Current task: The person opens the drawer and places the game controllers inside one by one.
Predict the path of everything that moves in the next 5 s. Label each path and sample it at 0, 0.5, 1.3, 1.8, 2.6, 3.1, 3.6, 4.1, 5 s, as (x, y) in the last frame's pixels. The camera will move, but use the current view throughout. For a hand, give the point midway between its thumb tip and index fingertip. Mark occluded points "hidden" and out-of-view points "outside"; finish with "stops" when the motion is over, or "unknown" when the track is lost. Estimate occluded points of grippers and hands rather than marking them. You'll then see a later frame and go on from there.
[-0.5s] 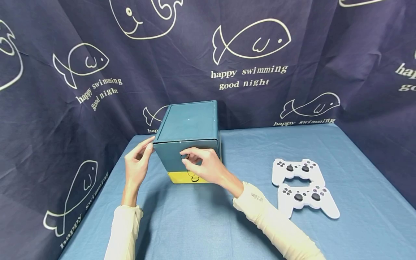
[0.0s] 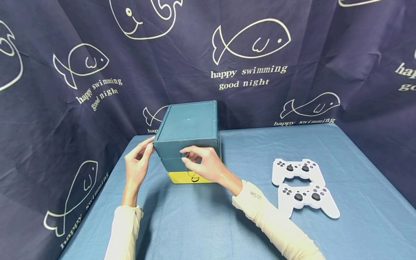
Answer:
right hand: (185, 157) (186, 159) (201, 170) (196, 174) (191, 174) (190, 173) (190, 174) (189, 177) (188, 184)

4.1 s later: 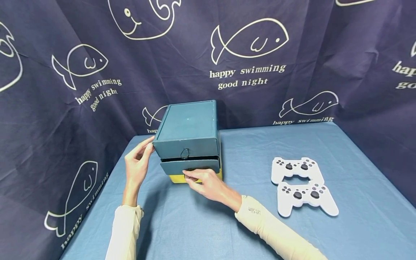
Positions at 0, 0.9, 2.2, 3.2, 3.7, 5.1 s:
teal drawer with ring pull: (190, 166) (189, 170) (189, 177) (187, 182) (187, 184) (187, 186)
right hand: (188, 177) (188, 183) (187, 197) (186, 208) (184, 214) (184, 223)

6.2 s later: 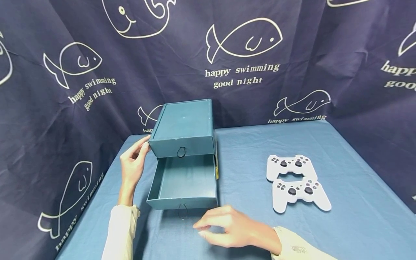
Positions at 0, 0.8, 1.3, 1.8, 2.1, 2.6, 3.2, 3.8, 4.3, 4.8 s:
right hand: (202, 232) (239, 203) (262, 184) (288, 172) (302, 167) (313, 161) (315, 161) (311, 165) stops

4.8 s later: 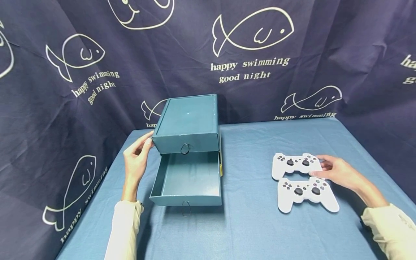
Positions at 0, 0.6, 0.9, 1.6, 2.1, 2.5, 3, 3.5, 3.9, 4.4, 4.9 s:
white game controller: (298, 162) (298, 162) (298, 162) (296, 160) (296, 158) (297, 156) (297, 153) (291, 153) (281, 157) (271, 161) (261, 163)
right hand: (317, 166) (317, 165) (317, 164) (317, 162) (318, 161) (319, 160) (320, 157) (313, 157) (304, 161) (294, 164) (285, 165)

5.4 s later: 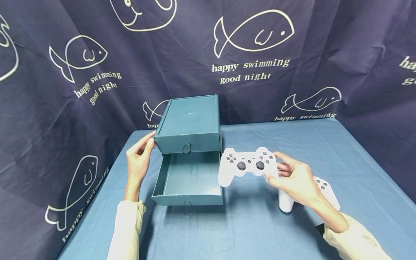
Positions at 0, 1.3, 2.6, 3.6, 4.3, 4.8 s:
white game controller: (250, 163) (221, 167) (202, 170) (200, 171) (195, 171) (192, 172)
right hand: (274, 164) (243, 168) (224, 170) (219, 170) (213, 171) (209, 171)

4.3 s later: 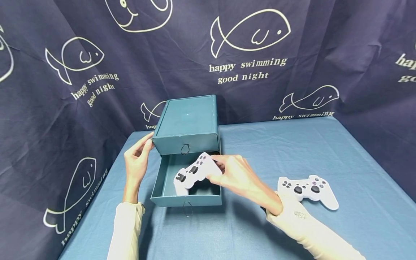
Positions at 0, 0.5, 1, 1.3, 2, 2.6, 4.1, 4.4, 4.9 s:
white game controller: (194, 172) (190, 173) (189, 179) stops
right hand: (211, 171) (208, 172) (211, 170) (207, 175) (195, 214) (191, 217) (186, 214) stops

